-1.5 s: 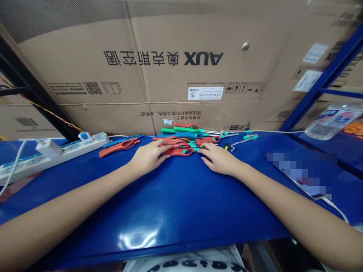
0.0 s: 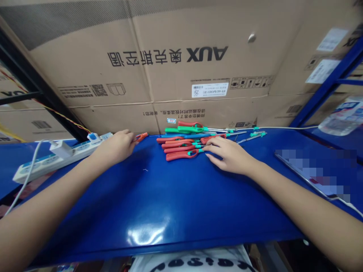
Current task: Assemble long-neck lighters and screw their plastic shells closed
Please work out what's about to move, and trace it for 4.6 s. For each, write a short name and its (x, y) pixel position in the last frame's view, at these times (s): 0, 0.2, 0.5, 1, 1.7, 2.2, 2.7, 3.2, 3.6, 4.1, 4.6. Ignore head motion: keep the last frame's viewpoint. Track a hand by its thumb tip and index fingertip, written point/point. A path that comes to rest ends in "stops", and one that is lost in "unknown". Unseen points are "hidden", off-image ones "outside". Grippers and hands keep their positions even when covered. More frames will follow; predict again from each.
orange lighter shell half: (134, 139) (166, 142) (203, 178) (191, 170) (196, 167) stops
orange lighter shell half: (135, 141) (166, 145) (203, 183) (190, 175) (203, 189) stops
red long-neck lighter: (217, 138) (217, 138) (217, 138) (217, 138) (217, 138) (223, 136) (224, 131) (185, 133) (187, 135) stops
metal lighter neck with green tip and igniter wires: hidden hidden hidden hidden hidden hidden hidden hidden hidden (241, 125) (241, 115)
left hand: (139, 140)/(134, 147) (159, 152)/(155, 156) (200, 189)/(197, 190) (185, 175)/(188, 158) (189, 173)/(190, 160) (221, 140)/(219, 133) (219, 138)/(219, 130) (185, 134)/(185, 133) (183, 139)/(185, 135) (180, 160)/(186, 147) (176, 158)/(184, 151)
right hand: (208, 155)/(202, 152) (204, 162)/(196, 148) (205, 186)/(202, 182) (209, 173)/(211, 171) (215, 182)/(228, 180) (218, 161)/(228, 163) (246, 128)/(243, 128) (246, 137)/(248, 133) (242, 131)/(244, 126) (240, 128)/(242, 123) (238, 120)/(236, 119)

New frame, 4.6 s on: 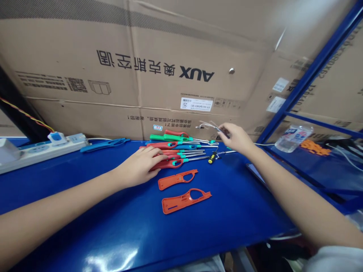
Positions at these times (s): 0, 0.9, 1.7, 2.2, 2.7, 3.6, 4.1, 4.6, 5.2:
orange lighter shell half: (185, 201) (170, 192) stops
metal lighter neck with green tip and igniter wires: (222, 131) (201, 170) (196, 193) (197, 199) (195, 197) (191, 193) stops
left hand: (160, 167)/(170, 160) (165, 198)/(166, 195) (171, 183)/(170, 181) (170, 189)/(170, 190) (168, 189)/(169, 190) (168, 188)/(167, 190) (168, 188)/(168, 191) (164, 193)/(167, 191) (160, 199)/(168, 190)
right hand: (220, 134)/(218, 133) (199, 170)/(201, 173) (197, 199)/(197, 195) (199, 206)/(200, 202) (198, 200)/(201, 201) (192, 195)/(196, 197) (193, 193)/(198, 192) (195, 192)/(199, 192) (196, 192)/(201, 192)

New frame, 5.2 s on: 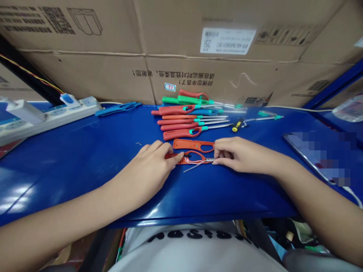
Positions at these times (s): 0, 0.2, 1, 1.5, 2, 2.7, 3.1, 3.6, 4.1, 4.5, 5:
orange lighter shell half: (184, 159) (186, 161) (187, 161) (188, 163) (189, 165) (188, 165) (189, 166) (188, 165) (186, 167) (189, 164) (190, 162)
metal lighter neck with green tip and igniter wires: (211, 160) (213, 162) (218, 161) (218, 162) (215, 164) (214, 164) (214, 165) (214, 165) (213, 168) (221, 162) (221, 162)
left hand: (174, 165)/(183, 157) (178, 165)/(186, 160) (180, 167)/(190, 158) (184, 171)/(196, 165) (189, 173)/(198, 170) (188, 174)/(196, 171) (189, 173)/(192, 172) (186, 175)/(192, 172) (186, 177)/(194, 173) (186, 176)/(195, 170) (184, 176)/(196, 170)
right hand: (215, 162)/(221, 161) (212, 164)/(225, 162) (215, 159)/(221, 160) (213, 169)/(210, 162) (209, 166)/(210, 167) (208, 166)/(210, 167) (205, 170)/(210, 168) (208, 169)/(205, 171) (210, 171)/(204, 173) (215, 149)/(208, 147) (252, 115)/(258, 111)

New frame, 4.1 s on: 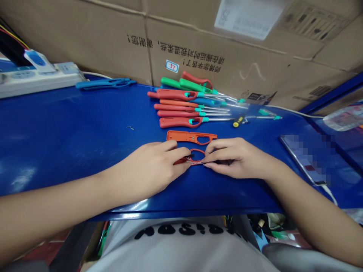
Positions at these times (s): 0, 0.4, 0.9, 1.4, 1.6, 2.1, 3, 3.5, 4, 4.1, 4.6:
orange lighter shell half: (186, 159) (189, 156) (189, 154) (189, 153) (190, 153) (190, 153) (192, 154) (190, 155) (186, 158) (186, 159) (183, 157)
metal lighter neck with green tip and igniter wires: (212, 162) (221, 157) stops
small green plastic trigger: (265, 113) (265, 113) (265, 111) (264, 112) (264, 113) (261, 114) (227, 130) (224, 130) (209, 143) (202, 150) (196, 154)
left hand: (183, 170)/(191, 166) (182, 168)/(192, 163) (181, 168)/(194, 163) (183, 164)/(195, 164) (182, 166)/(197, 166) (179, 167)/(200, 165) (192, 161)/(201, 160) (190, 162)/(193, 162) (193, 166)/(190, 165) (194, 169)/(189, 169) (187, 164)/(183, 158)
right hand: (209, 166)/(203, 167) (218, 142)/(210, 139) (255, 111)/(260, 108) (255, 111)/(258, 114) (252, 111)/(257, 113) (250, 113)/(252, 113) (229, 136)/(222, 133) (226, 133)/(228, 134) (213, 150)/(218, 150) (209, 153)/(212, 154) (207, 155)/(207, 158)

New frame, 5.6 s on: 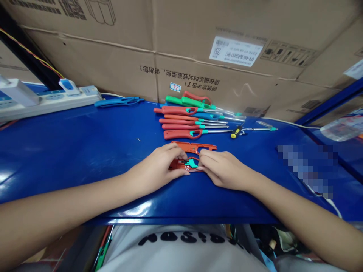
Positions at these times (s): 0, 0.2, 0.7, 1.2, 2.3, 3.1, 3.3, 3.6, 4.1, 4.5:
left hand: (189, 171)/(187, 164) (189, 172)/(187, 163) (189, 171)/(187, 164) (189, 171)/(187, 164) (188, 171)/(185, 164) (188, 171)/(184, 165) (189, 171)/(185, 164) (188, 171)/(186, 162) (187, 170)/(192, 158) (190, 176)/(195, 156)
right hand: (201, 167)/(202, 171) (201, 166)/(202, 170) (200, 167)/(201, 172) (202, 166)/(201, 172) (202, 165)/(201, 170) (201, 164)/(199, 170) (202, 165)/(199, 169) (199, 165)/(198, 169) (201, 167)/(199, 171) (201, 163)/(199, 161)

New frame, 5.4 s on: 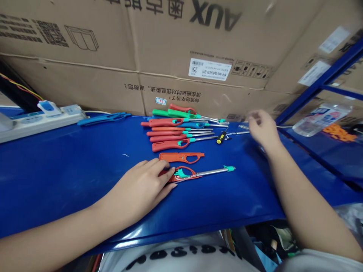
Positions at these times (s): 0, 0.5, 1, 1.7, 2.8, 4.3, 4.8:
clear plastic lighter gas tank: (244, 127) (244, 127) (244, 128) (237, 130) (187, 150) (188, 174) (190, 181)
left hand: (173, 182)/(173, 176) (172, 179)/(174, 178) (168, 180)/(177, 176) (169, 181)/(179, 176) (180, 188)/(186, 176) (173, 185)/(177, 182) (177, 189)/(180, 191)
right hand: (249, 120)/(246, 117) (248, 126)/(249, 122) (248, 129)/(243, 124) (234, 129)/(233, 131) (184, 155)/(184, 148) (184, 184)/(183, 180) (185, 175)/(185, 177)

